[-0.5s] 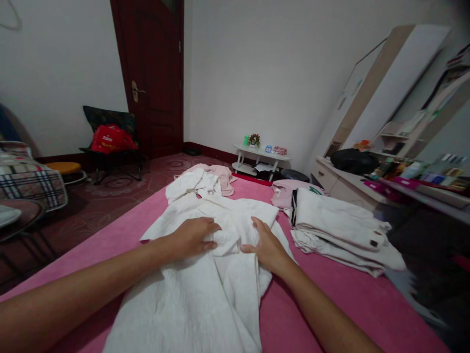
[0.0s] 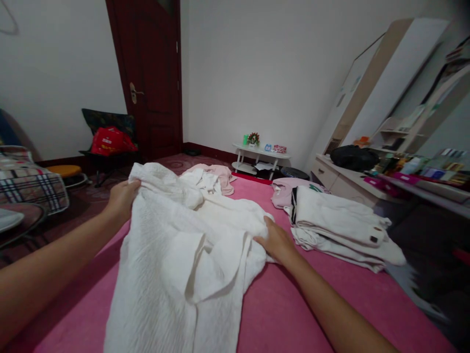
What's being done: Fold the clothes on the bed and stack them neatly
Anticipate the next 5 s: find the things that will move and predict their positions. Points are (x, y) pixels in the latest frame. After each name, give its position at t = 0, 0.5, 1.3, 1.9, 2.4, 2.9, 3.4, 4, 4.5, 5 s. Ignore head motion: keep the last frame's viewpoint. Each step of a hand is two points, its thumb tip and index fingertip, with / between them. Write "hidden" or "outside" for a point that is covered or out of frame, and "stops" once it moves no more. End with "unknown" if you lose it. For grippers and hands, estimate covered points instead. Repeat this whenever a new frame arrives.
white textured buttoned shirt: (192, 245) (228, 267) (234, 270) (250, 230) (253, 229) (236, 225) (233, 229) (234, 227) (238, 235) (239, 241)
left hand: (147, 180)/(144, 184) (161, 187)/(162, 181) (201, 196)/(200, 194) (227, 233)/(238, 225) (241, 222)/(252, 206) (186, 214)/(187, 217) (192, 249)/(201, 254) (232, 279)/(242, 272) (221, 288)/(236, 263) (181, 248)/(195, 251)
right hand: (257, 238)/(263, 221) (313, 233)/(318, 241) (283, 219)/(285, 219) (295, 243)/(278, 235) (291, 267)/(281, 269) (291, 263)/(275, 247) (280, 267)/(270, 268) (272, 269)/(267, 248) (296, 283)/(308, 296) (320, 316)/(299, 312)

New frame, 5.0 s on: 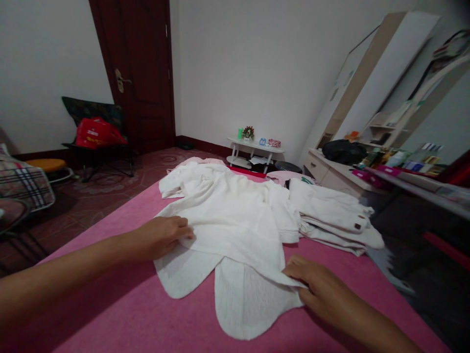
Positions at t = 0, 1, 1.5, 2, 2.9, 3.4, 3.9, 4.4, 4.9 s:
white textured buttoned shirt: (234, 230) (235, 248) (237, 257) (238, 267) (232, 248) (228, 245) (233, 256) (217, 260) (214, 256)

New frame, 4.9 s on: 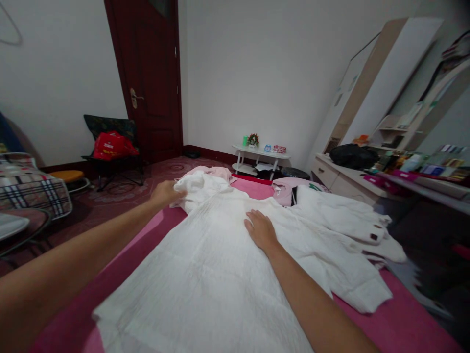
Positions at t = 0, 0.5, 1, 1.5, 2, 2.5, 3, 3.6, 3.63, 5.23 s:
white textured buttoned shirt: (220, 267) (233, 275) (234, 286) (236, 287) (263, 270) (256, 271) (256, 277) stops
left hand: (185, 192)/(180, 191) (262, 227)/(271, 202) (176, 282)/(167, 266) (159, 286)/(159, 286) outside (237, 218)/(246, 204) (239, 235)/(248, 234) (239, 241)/(256, 243) (239, 242)/(257, 242) (252, 223)/(246, 212)
right hand: (247, 220)/(247, 214) (273, 207)/(272, 202) (249, 222)/(256, 205) (241, 228)/(240, 225) (283, 207)/(281, 205) (261, 211)/(263, 198) (263, 212)/(269, 201) (261, 230)/(256, 220) (264, 232)/(258, 223) unknown

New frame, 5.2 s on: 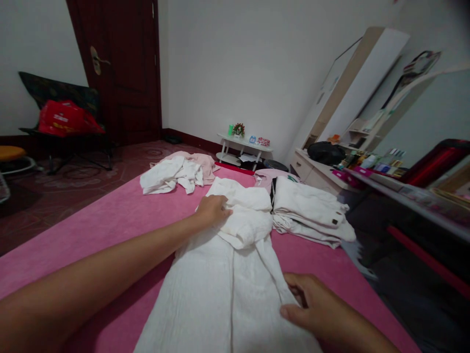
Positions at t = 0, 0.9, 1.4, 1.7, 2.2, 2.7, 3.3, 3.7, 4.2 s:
white textured buttoned shirt: (231, 263) (219, 251) (218, 254) (219, 255) (218, 263) (218, 261) (216, 261) (218, 258) (231, 218)
left hand: (233, 210)/(227, 200) (201, 194)/(197, 193) (201, 197)/(193, 199) (224, 201)/(223, 197) (228, 240)/(235, 235) (216, 241)/(212, 240) (180, 238)/(209, 241) (197, 250)/(218, 237) (216, 213)/(215, 217)

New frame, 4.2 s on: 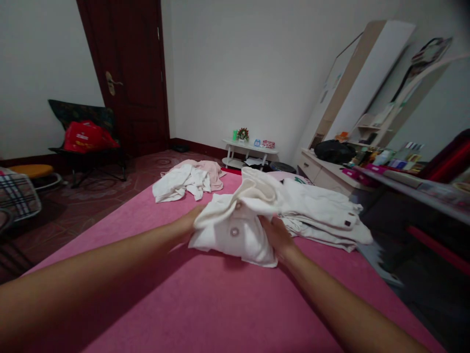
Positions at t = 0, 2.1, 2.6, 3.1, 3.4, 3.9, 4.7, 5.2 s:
white textured buttoned shirt: (239, 224) (247, 176) (237, 219) (242, 222) (225, 206) (284, 173) (314, 193) (319, 196)
left hand: (224, 219)/(224, 222) (235, 170)/(226, 143) (202, 230)/(209, 234) (224, 225)/(229, 214) (256, 264)/(267, 258) (252, 246)/(263, 251) (244, 237)/(248, 228) (232, 231)/(229, 215)
right hand: (257, 218)/(251, 227) (272, 173)/(279, 160) (274, 237)/(265, 231) (257, 216)/(261, 201) (227, 222)/(235, 203) (294, 174)/(294, 169) (304, 181)/(307, 173) (251, 200)/(251, 191)

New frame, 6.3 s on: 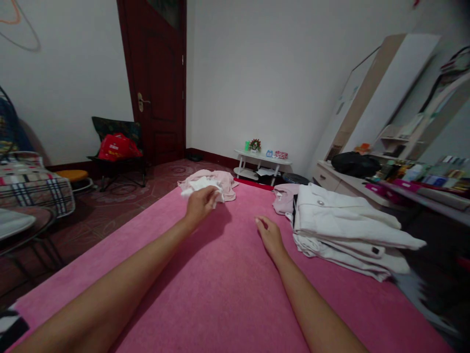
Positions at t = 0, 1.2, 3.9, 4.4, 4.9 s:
plain white soft garment: (198, 189) (257, 220) (283, 256) (253, 284) (253, 276)
left hand: (218, 196)/(219, 196) (212, 181)/(216, 178) (237, 266)/(243, 258) (242, 263)/(225, 259) (230, 257)/(224, 246)
right hand: (257, 219)/(253, 217) (286, 207)/(286, 199) (347, 195)/(339, 182) (276, 239)/(274, 225) (278, 239)/(281, 235)

